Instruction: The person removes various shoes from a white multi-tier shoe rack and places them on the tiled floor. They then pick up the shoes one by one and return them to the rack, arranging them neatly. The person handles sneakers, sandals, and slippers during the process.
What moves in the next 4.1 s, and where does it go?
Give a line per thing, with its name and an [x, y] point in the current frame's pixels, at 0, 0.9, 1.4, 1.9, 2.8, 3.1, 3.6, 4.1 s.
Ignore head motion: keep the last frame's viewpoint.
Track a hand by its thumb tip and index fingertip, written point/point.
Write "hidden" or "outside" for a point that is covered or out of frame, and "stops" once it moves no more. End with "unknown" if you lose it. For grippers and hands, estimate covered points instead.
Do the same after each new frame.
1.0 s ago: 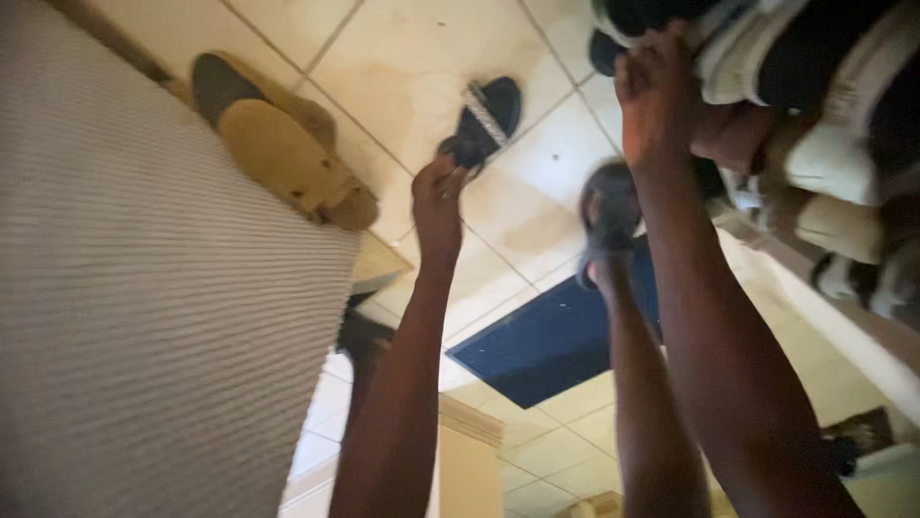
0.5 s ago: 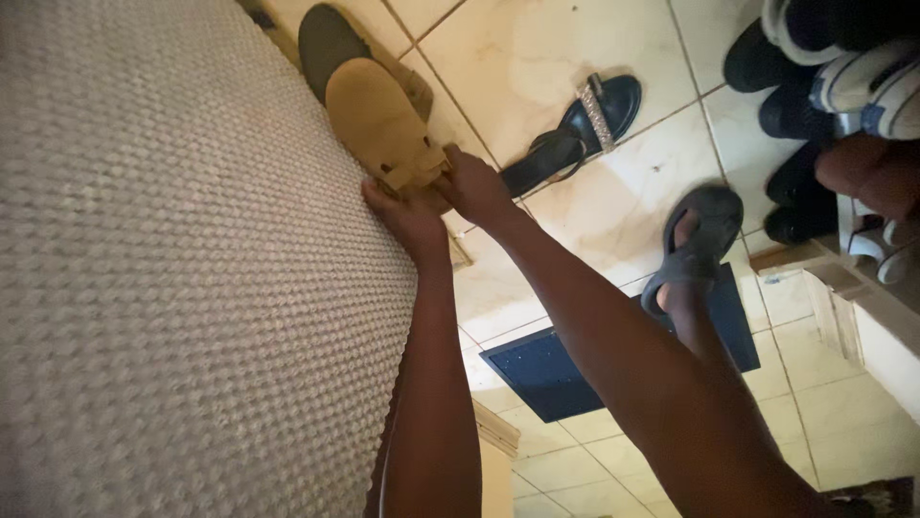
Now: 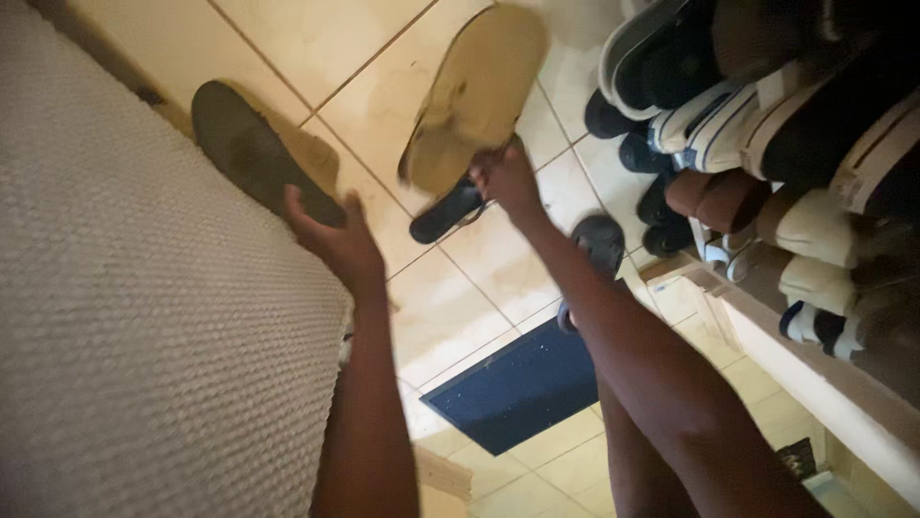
tan slide sandal: [474, 95] hidden hidden [485, 22] hidden hidden hidden hidden
tan slide sandal with dark sole: [266, 155] [279, 155] [223, 158] [536, 119] hidden hidden hidden hidden
black sandal with glittery strap: [454, 207] [454, 207] [454, 207] [454, 207] [454, 207] [479, 184] [561, 199] [865, 169]
left hand: [351, 195]/[286, 193] [348, 194]/[268, 207] [314, 209]/[271, 207] [488, 161]/[484, 139] [492, 64]/[483, 49] [460, 179]/[445, 174] [529, 224]/[527, 208] [748, 284]/[698, 219]
right hand: [478, 156]/[477, 146] [388, 203]/[383, 178] [357, 186]/[353, 184] [505, 185]/[504, 192] [574, 68]/[566, 67] [512, 186]/[509, 199] [521, 283]/[517, 285] [681, 324]/[656, 332]

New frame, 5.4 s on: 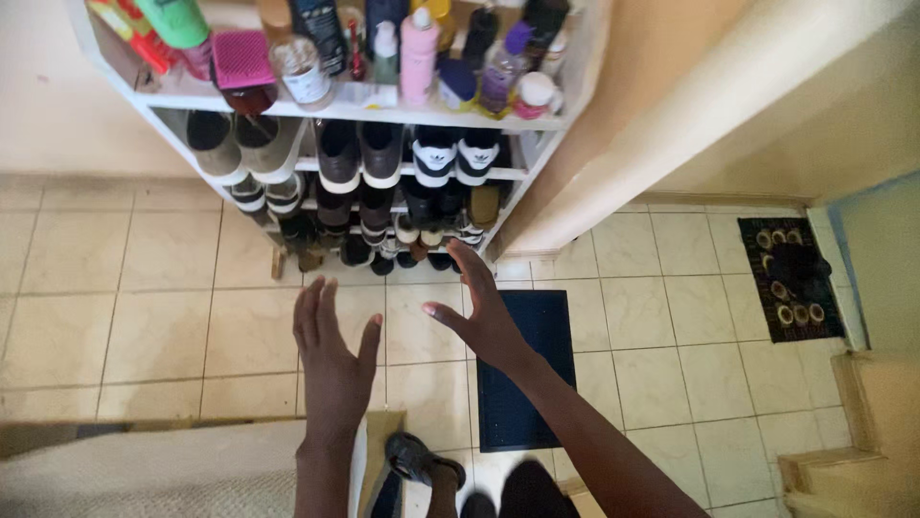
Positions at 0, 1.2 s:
left hand: [380, 320]/[329, 282] outside
right hand: [428, 309]/[455, 246] outside/[638, 505]

